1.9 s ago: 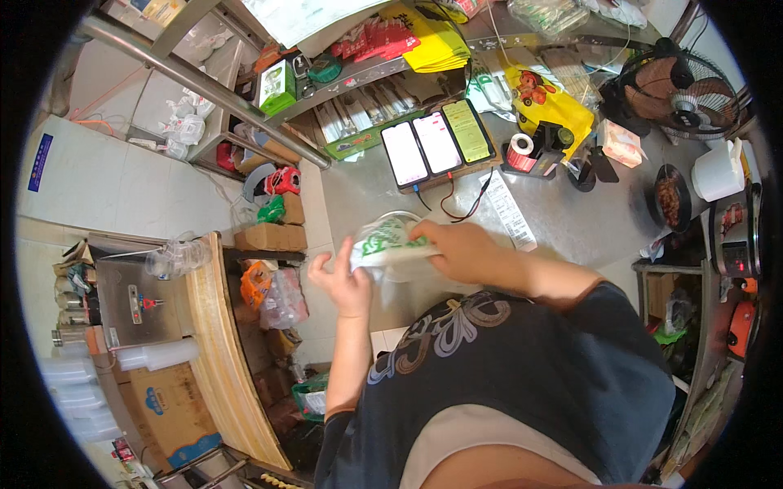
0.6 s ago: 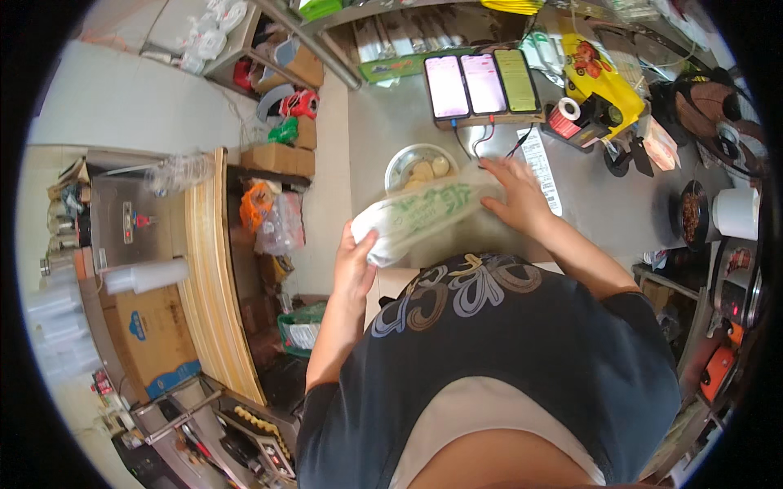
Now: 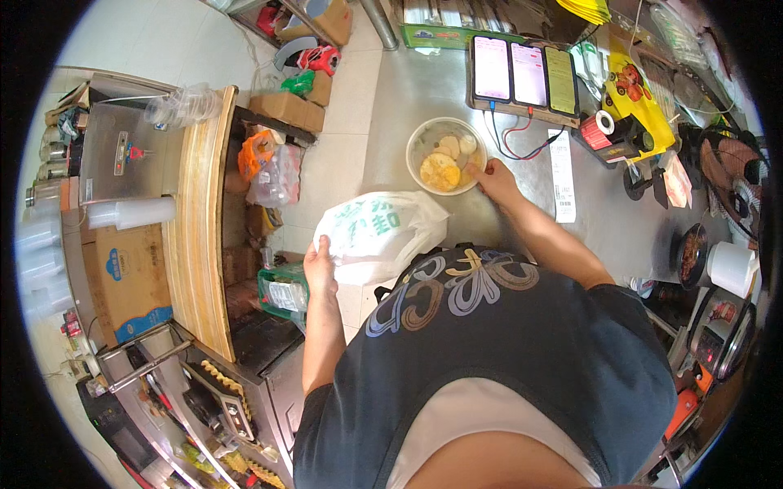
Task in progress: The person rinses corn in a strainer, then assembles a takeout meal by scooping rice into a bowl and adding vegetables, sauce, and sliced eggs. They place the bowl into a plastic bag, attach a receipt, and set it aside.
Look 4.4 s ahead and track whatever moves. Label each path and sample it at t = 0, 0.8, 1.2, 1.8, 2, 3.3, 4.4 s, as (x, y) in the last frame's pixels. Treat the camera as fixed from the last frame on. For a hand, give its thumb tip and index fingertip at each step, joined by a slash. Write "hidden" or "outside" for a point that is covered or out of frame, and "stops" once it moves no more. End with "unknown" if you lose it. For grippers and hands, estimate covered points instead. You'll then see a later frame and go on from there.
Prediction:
white plastic bag with green print: (379, 235) (428, 208) (429, 181) (433, 174) (434, 186) (488, 179) (468, 209)
round lidded takeout bowl of food: (447, 156) (460, 187) (461, 184) (461, 177) (462, 179) hidden hidden
wrapped disposable cutlery packet: hidden hidden hidden (490, 18) (519, 125) hidden hidden
left hand: (324, 234)/(331, 230) (412, 175)/(405, 171) (425, 187)/(413, 176) (423, 191)/(415, 186) (413, 190)/(408, 186) (475, 227)/(488, 212) (446, 199)/(461, 185)
right hand: (469, 167)/(480, 165) (482, 193)/(494, 179) (493, 53)/(505, 61) (499, 24)/(503, 28) (541, 111)/(536, 112) (466, 229)/(455, 216) (458, 191)/(455, 188)

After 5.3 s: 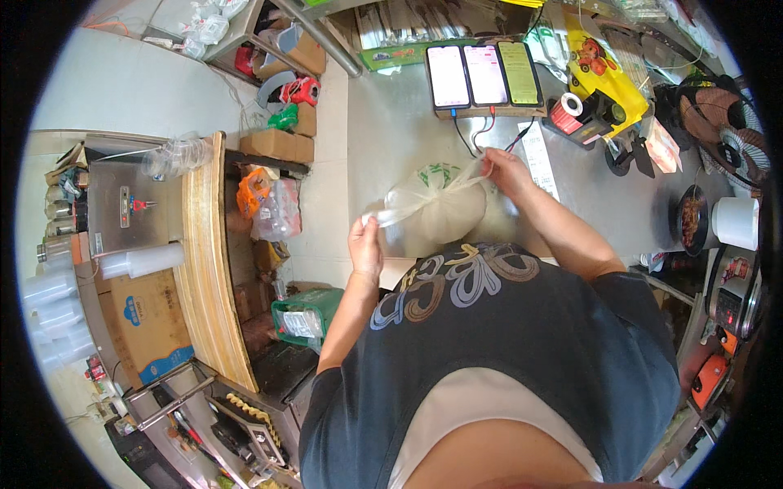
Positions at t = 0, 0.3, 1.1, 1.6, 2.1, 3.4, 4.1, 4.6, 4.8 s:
white plastic bag with green print: (437, 205) (436, 203) (440, 208) (444, 204) (452, 202) (450, 214) (450, 214) (447, 210) (443, 198)
long white paper receipt: (540, 161) (540, 161) (540, 161) (540, 161) (506, 179) (419, 197) (430, 211) (532, 258) (485, 255)
red sticker strip: hidden hidden hidden hidden hidden (536, 145) (431, 157) (521, 225) (467, 228)
left hand: (378, 217)/(375, 209) (429, 229)/(421, 191) (369, 218)/(375, 219) (398, 229)/(390, 237) (447, 202)/(454, 193) (410, 174)/(412, 166) (413, 178)/(415, 163) (435, 220)/(424, 189) (452, 198)/(444, 180)
right hand: (482, 161)/(481, 159) (460, 219)/(459, 173) (503, 152)/(503, 157) (466, 189)/(463, 186) (508, 214)/(502, 188) (529, 147)/(533, 148) (426, 176)/(436, 151) (514, 238)/(518, 232) (463, 242)/(468, 233)

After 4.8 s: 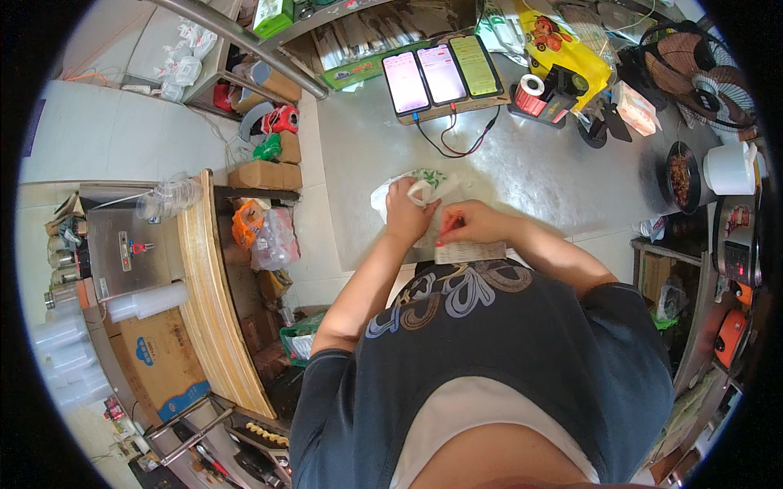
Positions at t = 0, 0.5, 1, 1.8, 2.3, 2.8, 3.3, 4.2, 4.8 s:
white plastic bag with green print: (422, 202) (413, 205) (398, 194) (412, 200) (409, 202) (414, 185) (396, 173) (274, 83) (279, 10)
long white paper receipt: (470, 251) (445, 232) (423, 220) (398, 219) (398, 217) (420, 198) (363, 153) (287, 97) (296, 9)
red sticker strip: (450, 227) (407, 200) (411, 192) (399, 195) (402, 195) hidden hidden hidden hidden
left hand: (431, 201)/(420, 184) (408, 202)/(406, 202) (402, 191)/(396, 185) (384, 192)/(375, 201) (344, 262)/(339, 260) (345, 268)/(341, 265) (257, 291)/(257, 290) (229, 143)/(232, 142) (254, 34)/(261, 37)
right hand: (445, 241)/(449, 232) (411, 207)/(414, 199) (402, 195)/(397, 185) (479, 73)/(461, 62) (459, 83)/(453, 77) (412, 178)/(415, 143) (401, 135)/(399, 153) (261, 64)/(263, 76) outside/(266, 0)

